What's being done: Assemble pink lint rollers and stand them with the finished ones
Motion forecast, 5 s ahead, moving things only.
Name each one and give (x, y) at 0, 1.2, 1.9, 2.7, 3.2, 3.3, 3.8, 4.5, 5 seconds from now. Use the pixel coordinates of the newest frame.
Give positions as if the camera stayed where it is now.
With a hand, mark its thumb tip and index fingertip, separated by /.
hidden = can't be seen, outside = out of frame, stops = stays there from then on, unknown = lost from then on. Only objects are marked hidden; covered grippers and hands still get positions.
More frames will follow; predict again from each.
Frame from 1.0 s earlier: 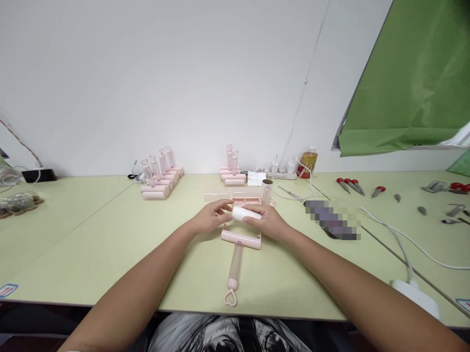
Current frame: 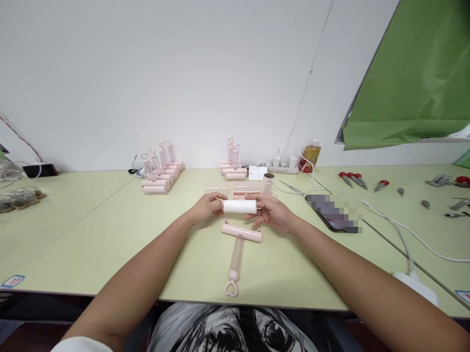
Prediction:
white adhesive roll: (239, 206) (239, 213) (237, 213) (233, 211) (235, 210) (235, 211) (236, 207) (196, 185) (196, 182)
left hand: (222, 206)/(227, 202) (226, 205)/(225, 203) (227, 216)/(228, 211) (220, 216)/(218, 208) (219, 218)/(214, 211) (217, 220)/(213, 211) (227, 210)/(219, 215) (194, 177)/(195, 178) (229, 215)/(226, 216)
right hand: (255, 205)/(245, 198) (252, 209)/(248, 204) (249, 212)/(245, 207) (249, 212)/(249, 214) (249, 213)/(250, 215) (249, 213)/(250, 215) (250, 213)/(251, 215) (251, 215)/(248, 214) (247, 217)/(243, 213)

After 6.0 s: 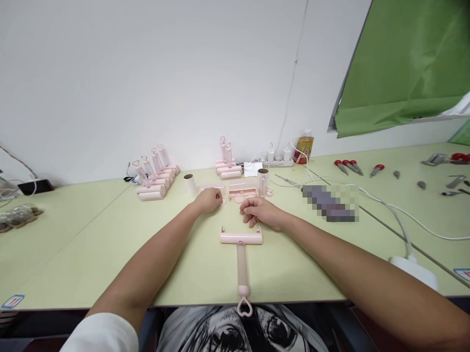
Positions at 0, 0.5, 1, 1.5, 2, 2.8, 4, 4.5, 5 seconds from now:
pink roller frame: (242, 238) (240, 239) (244, 215) (245, 213) (244, 215) (248, 209) (240, 210) (223, 197) (212, 190)
clear pink handle tube: (242, 265) (243, 266) (228, 231) (228, 216) (228, 220) (235, 213) hidden hidden hidden
pink heart-loop cap: (244, 303) (245, 303) (210, 249) hidden hidden hidden hidden hidden hidden
pink round end cap: (221, 199) (210, 204) stops
pink round end cap: (230, 208) (221, 202) stops
left hand: (223, 201)/(220, 202) (210, 202)/(211, 204) (226, 208)/(215, 218) (238, 220)/(240, 217) (242, 223)/(242, 220) (252, 216)/(233, 218) (236, 212)/(231, 202) (209, 202)/(207, 201) (200, 194)/(198, 192)
right hand: (242, 212)/(242, 210) (239, 238)/(241, 236) (240, 218)/(247, 220) (242, 211)/(241, 208) (241, 218)/(234, 214) (244, 213)/(238, 209) (244, 214)/(251, 218) (241, 205)/(239, 196) (216, 228)/(214, 214)

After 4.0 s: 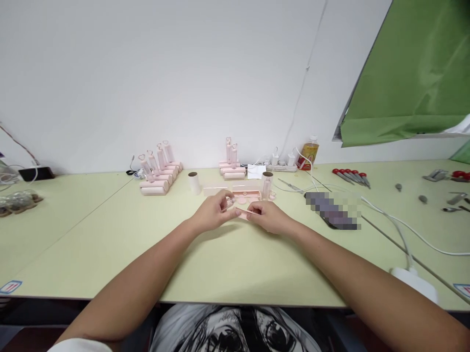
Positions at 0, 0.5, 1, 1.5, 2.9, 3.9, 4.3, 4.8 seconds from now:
pink roller frame: (243, 211) (226, 197) (215, 189) (218, 193) stops
clear pink handle tube: hidden hidden hidden hidden (237, 206) (245, 214) (248, 204) (247, 204)
pink heart-loop cap: hidden hidden hidden hidden hidden (233, 216) (222, 204) (218, 208)
left hand: (239, 212)/(234, 203) (212, 201)/(210, 200) (202, 192)/(200, 190) (203, 195)/(204, 192) (235, 211)/(228, 212) (241, 218)/(242, 228) (235, 210)/(222, 216) (231, 216)/(218, 213)
right hand: (246, 216)/(252, 220) (244, 206)/(242, 197) (217, 227)/(216, 213) (212, 222)/(213, 212) (239, 202)/(244, 207) (243, 211)/(238, 217) (253, 201)/(243, 200) (241, 213)/(248, 215)

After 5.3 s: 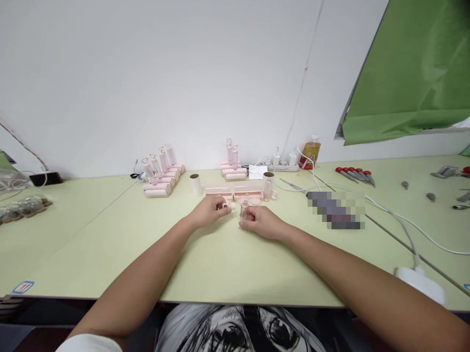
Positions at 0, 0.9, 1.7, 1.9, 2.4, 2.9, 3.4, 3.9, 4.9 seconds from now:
clear pink handle tube: (243, 211) (237, 221) (215, 202) (210, 198) (200, 189) stops
pink heart-loop cap: (227, 206) (235, 206) (190, 176) (200, 177) (184, 170) (191, 195) (194, 199) stops
left hand: (231, 209)/(220, 213) (243, 214)/(238, 213) (196, 179)/(190, 183) (203, 180)/(198, 183) (189, 168)/(189, 175) (192, 197)/(189, 198) (200, 202)/(191, 196) (184, 185)/(180, 191) (152, 167)/(147, 167)
right hand: (241, 223)/(248, 223) (231, 232)/(240, 233) (233, 227)/(232, 222) (234, 226)/(232, 222) (235, 226)/(232, 221) (236, 226)/(233, 222) (237, 228)/(233, 225) (234, 229)/(231, 225) (236, 233)/(231, 228)

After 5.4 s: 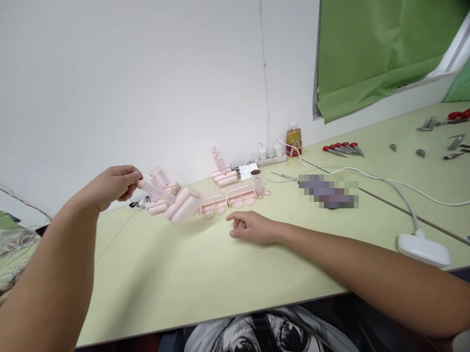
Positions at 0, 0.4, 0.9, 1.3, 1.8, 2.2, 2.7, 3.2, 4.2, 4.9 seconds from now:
pink roller frame: (186, 207) (228, 202) (200, 200) (194, 202) (205, 205) (232, 206) (235, 210) (231, 212) (232, 216) (231, 225)
translucent roller cover: (194, 213) (240, 207) (245, 200) (235, 214) (235, 214) (235, 214) (235, 214) (235, 214) (235, 214) hidden
white adhesive roll: hidden (238, 206) (211, 197) (204, 198) (215, 204) (240, 202) (241, 200) (239, 205) (239, 209) (235, 216)
pink handle with heart loop: (166, 194) (199, 196) (176, 203) (171, 204) (178, 202) (201, 214) (209, 231) (219, 223) hidden (171, 241)
right hand: (231, 235)/(226, 221) (238, 207)/(230, 204) (239, 203)/(240, 196) (241, 221)/(237, 207) (242, 213)/(238, 204) (238, 203)/(234, 206) (236, 205)/(239, 206) (233, 212)/(236, 204) (235, 219)/(237, 211) (232, 227)/(232, 219)

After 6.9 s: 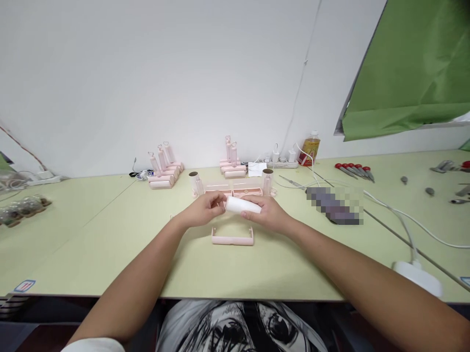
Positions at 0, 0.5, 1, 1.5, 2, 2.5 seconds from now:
pink round end cap: (226, 202) (227, 209) (228, 211) (224, 205) (218, 211) (209, 211)
left hand: (224, 211)/(227, 207) (228, 214)/(234, 205) (229, 216)/(234, 208) (225, 207)/(232, 199) (232, 201)/(229, 201) (222, 202)/(225, 199)
right hand: (241, 215)/(236, 200) (243, 219)/(237, 209) (244, 220)/(239, 210) (244, 212)/(240, 202) (243, 211)/(238, 201) (253, 209)/(238, 199)

